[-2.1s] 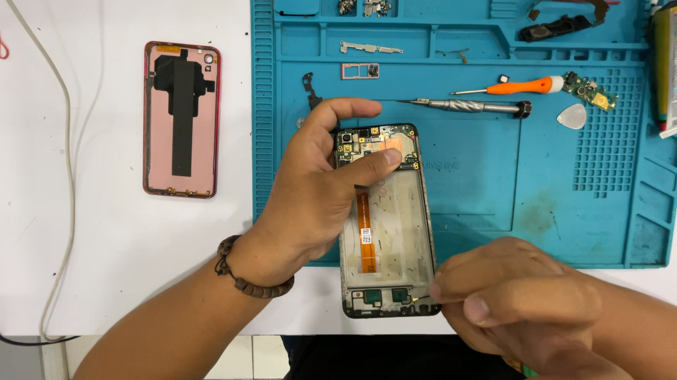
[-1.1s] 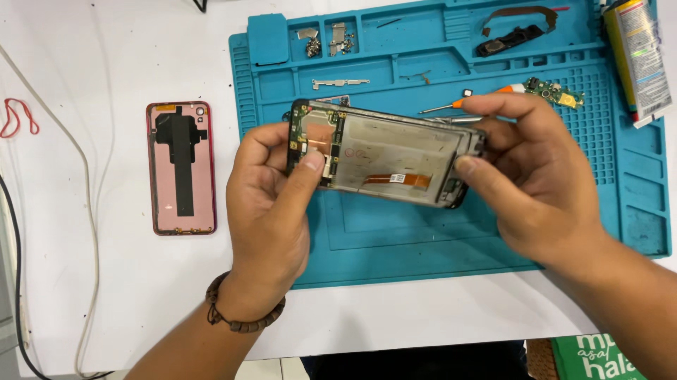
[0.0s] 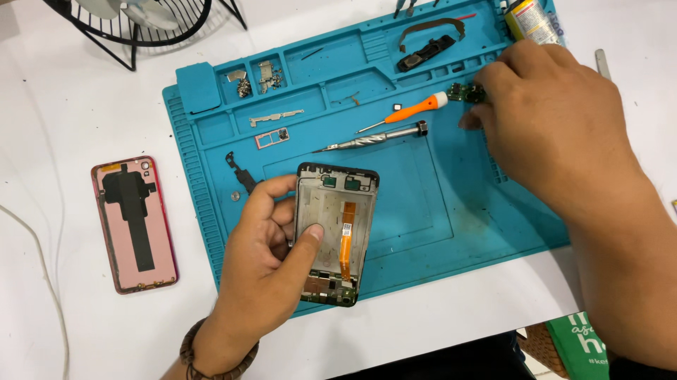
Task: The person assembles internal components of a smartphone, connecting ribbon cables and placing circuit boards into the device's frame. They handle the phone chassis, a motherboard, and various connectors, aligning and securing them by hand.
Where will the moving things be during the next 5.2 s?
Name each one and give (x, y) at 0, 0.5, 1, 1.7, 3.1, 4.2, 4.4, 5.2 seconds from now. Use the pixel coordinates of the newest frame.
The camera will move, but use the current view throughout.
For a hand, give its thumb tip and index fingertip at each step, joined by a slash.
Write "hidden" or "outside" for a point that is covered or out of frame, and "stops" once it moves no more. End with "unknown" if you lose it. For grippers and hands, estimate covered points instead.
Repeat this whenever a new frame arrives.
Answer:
open smartphone chassis with orange ribbon cable: (333, 234) (327, 241) (336, 251) (336, 245) (335, 255) stops
small green circuit board: (469, 94) (476, 69) (363, 183) (365, 185) (354, 201) stops
left hand: (319, 227)/(311, 182) (314, 231)/(298, 180) (323, 247)/(321, 192) (321, 242)/(316, 199) (327, 251)/(312, 205) stops
right hand: (470, 116)/(493, 86) (485, 85)/(498, 65) (384, 191)/(377, 175) (385, 191)/(379, 177) (373, 197)/(368, 195) (371, 194)/(361, 193) (375, 191)/(365, 192) (368, 198)/(360, 194)

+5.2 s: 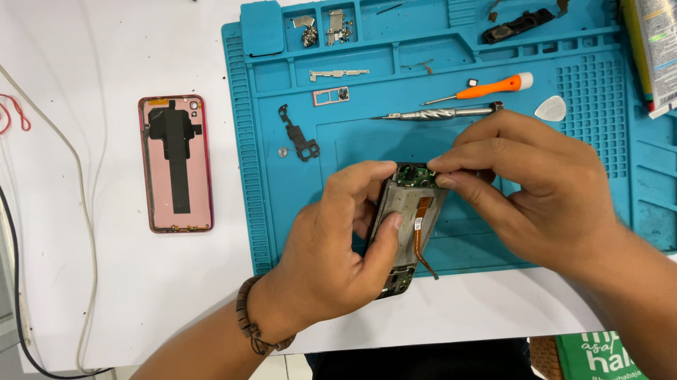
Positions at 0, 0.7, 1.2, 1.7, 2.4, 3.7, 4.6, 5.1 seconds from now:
small green circuit board: (419, 175) (422, 177) (420, 178) (409, 189) (407, 191) (408, 187) (405, 182) (403, 183)
left hand: (394, 220)/(387, 166) (396, 219)/(391, 167) (394, 218)/(390, 167) (402, 211)/(383, 178) (399, 213)/(385, 179) (402, 210)/(389, 166) stops
right hand: (443, 171)/(437, 166) (448, 174)/(440, 168) (446, 178)/(437, 169) (434, 193)/(428, 181) (433, 188)/(427, 180) (437, 179)/(429, 182) (434, 186)/(423, 171) (432, 187)/(422, 172)

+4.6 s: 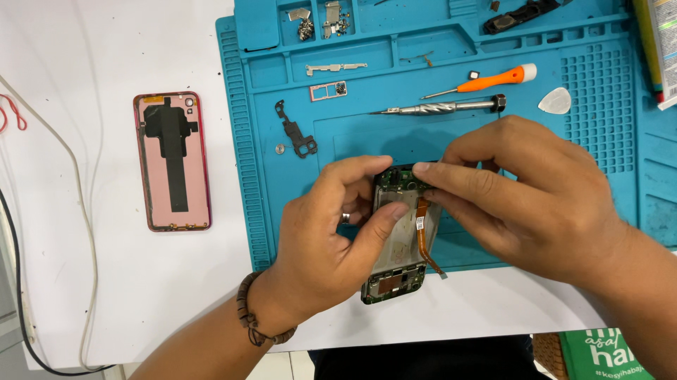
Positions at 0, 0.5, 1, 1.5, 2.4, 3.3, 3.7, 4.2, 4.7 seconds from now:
small green circuit board: (403, 179) (401, 180) (402, 183) (402, 188) (421, 198) stops
left hand: (398, 208)/(386, 164) (396, 207)/(385, 163) (397, 206)/(392, 166) (387, 202)/(390, 175) (382, 215)/(397, 179) (370, 221)/(398, 182) (377, 214)/(395, 193) (387, 220)/(403, 185) (391, 216)/(402, 186)
right hand: (433, 183)/(422, 168) (430, 184)/(421, 169) (425, 184)/(425, 171) (429, 196)/(424, 184) (433, 199)/(429, 186) (433, 198)/(428, 189) stops

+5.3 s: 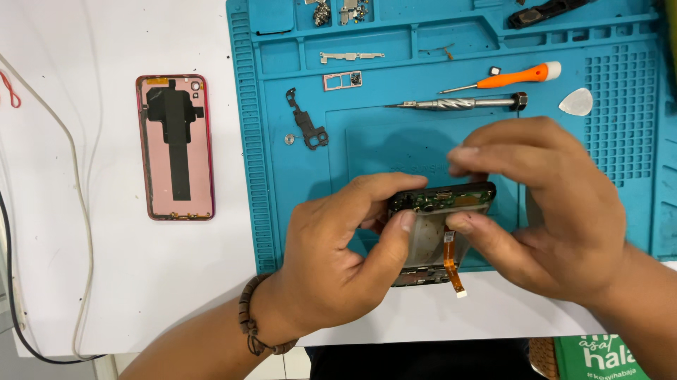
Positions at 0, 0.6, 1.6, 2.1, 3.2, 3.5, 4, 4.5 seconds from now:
open smartphone chassis with orange ribbon cable: (432, 234) (421, 222) (429, 225) (429, 227) (433, 229) (437, 228) (433, 254) (430, 255)
small green circuit board: (444, 199) (429, 196) (434, 219) (436, 221) (439, 224) (442, 221) (435, 214) (437, 221)
left hand: (404, 217)/(418, 182) (389, 222)/(399, 187) (396, 240)/(399, 208) (397, 245)/(402, 209) (398, 246)/(405, 209) (398, 243)/(407, 209) (392, 222)/(405, 195) (393, 225)/(406, 201)
right hand: (455, 217)/(465, 158) (499, 357)/(520, 374) outside outside (491, 379)/outside outside (467, 241)/(477, 182) (457, 251)/(475, 192)

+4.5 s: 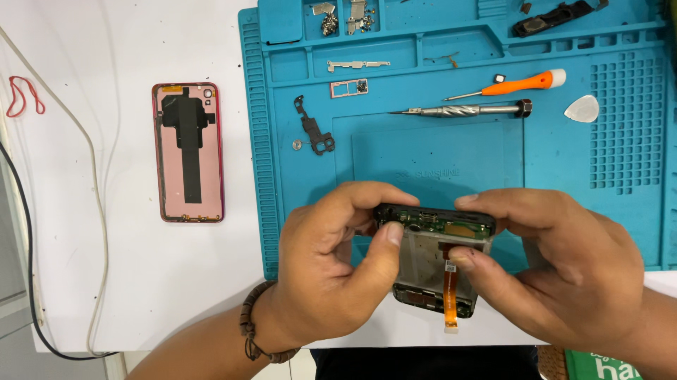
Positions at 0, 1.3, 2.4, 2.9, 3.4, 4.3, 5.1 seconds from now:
small green circuit board: (439, 225) (425, 246) (426, 246) (433, 243) (431, 238) hidden hidden
left hand: (396, 228)/(409, 205) (383, 248)/(404, 227) (384, 248)/(406, 229) (388, 254)/(414, 227) (389, 254)/(411, 222) (392, 265)/(407, 228) (395, 268)/(410, 231)
right hand: (461, 255)/(479, 197) (460, 267)/(476, 216) (461, 260)/(476, 211) (471, 255)/(487, 204) (559, 376)/(583, 370) outside outside

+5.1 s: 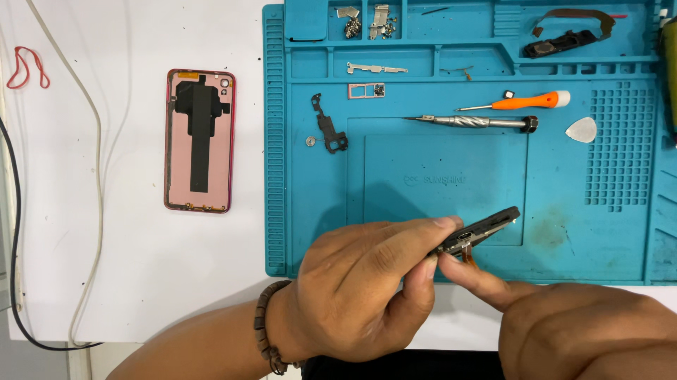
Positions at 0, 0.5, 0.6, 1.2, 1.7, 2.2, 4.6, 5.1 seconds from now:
open smartphone chassis with orange ribbon cable: (462, 241) (462, 241) (462, 241) (449, 247) (444, 255) (448, 248) (379, 256) (379, 268)
small green circuit board: hidden hidden hidden (453, 243) (451, 242) (456, 230) (420, 228) (419, 238)
left hand: (423, 259)/(440, 224) (423, 263)/(440, 226) (421, 261)/(440, 226) (413, 253)/(431, 226) (410, 246)/(426, 224) (409, 231)/(436, 204) (389, 216)/(409, 218) (398, 224)/(412, 224)
right hand: (547, 370)/outside outside outside outside (479, 260)/(477, 230) (482, 247)/(482, 222) unknown

